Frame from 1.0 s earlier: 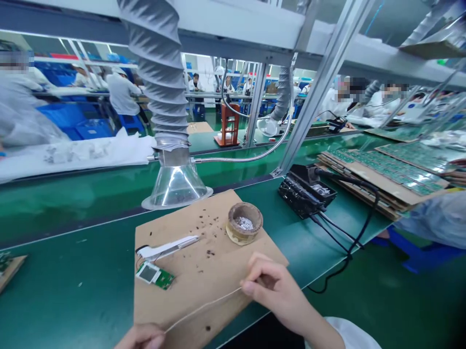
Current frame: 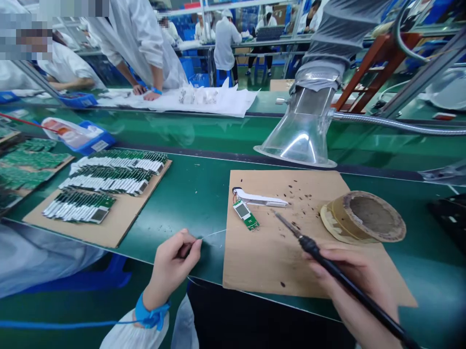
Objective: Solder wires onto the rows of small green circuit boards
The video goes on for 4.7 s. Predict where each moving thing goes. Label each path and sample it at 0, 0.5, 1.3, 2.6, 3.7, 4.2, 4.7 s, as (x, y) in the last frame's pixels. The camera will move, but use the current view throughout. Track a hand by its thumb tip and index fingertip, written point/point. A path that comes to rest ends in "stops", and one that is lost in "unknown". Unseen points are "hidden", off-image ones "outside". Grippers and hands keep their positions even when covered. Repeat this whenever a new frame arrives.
black soldering iron: (328, 264) (304, 255) (303, 252) (305, 252) (305, 249) (306, 250) (301, 251)
right hand: (317, 266)/(324, 256) (294, 252)/(299, 250) (294, 250)/(299, 249) (296, 246)/(301, 245) (294, 241)/(298, 242) (297, 243)/(299, 243) (291, 244)/(294, 244)

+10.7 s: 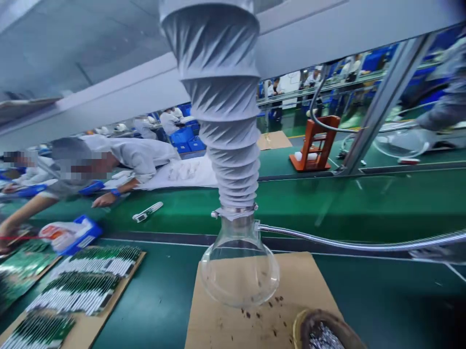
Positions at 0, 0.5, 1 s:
brown tape roll holding solder scraps: (328, 334) (328, 334) (318, 322)

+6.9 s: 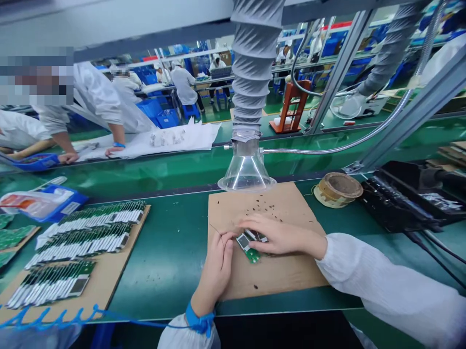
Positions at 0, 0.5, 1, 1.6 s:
thin solder wire: (216, 231) (230, 233) hidden hidden
small green circuit board with display: (248, 248) (251, 248) (251, 253) (257, 270)
small green circuit board with display: (254, 237) (265, 240) (258, 244) (260, 251)
small green circuit board with display: hidden (273, 230) (265, 238) (257, 237)
small green circuit board with display: hidden hidden (268, 224) (255, 223)
left hand: (230, 241)/(239, 235) (240, 248)/(248, 240) (245, 252)/(253, 240) (241, 267)/(254, 258)
right hand: (251, 243)/(238, 231) (273, 235)/(270, 228) (267, 239)/(267, 226) (261, 229)/(253, 227)

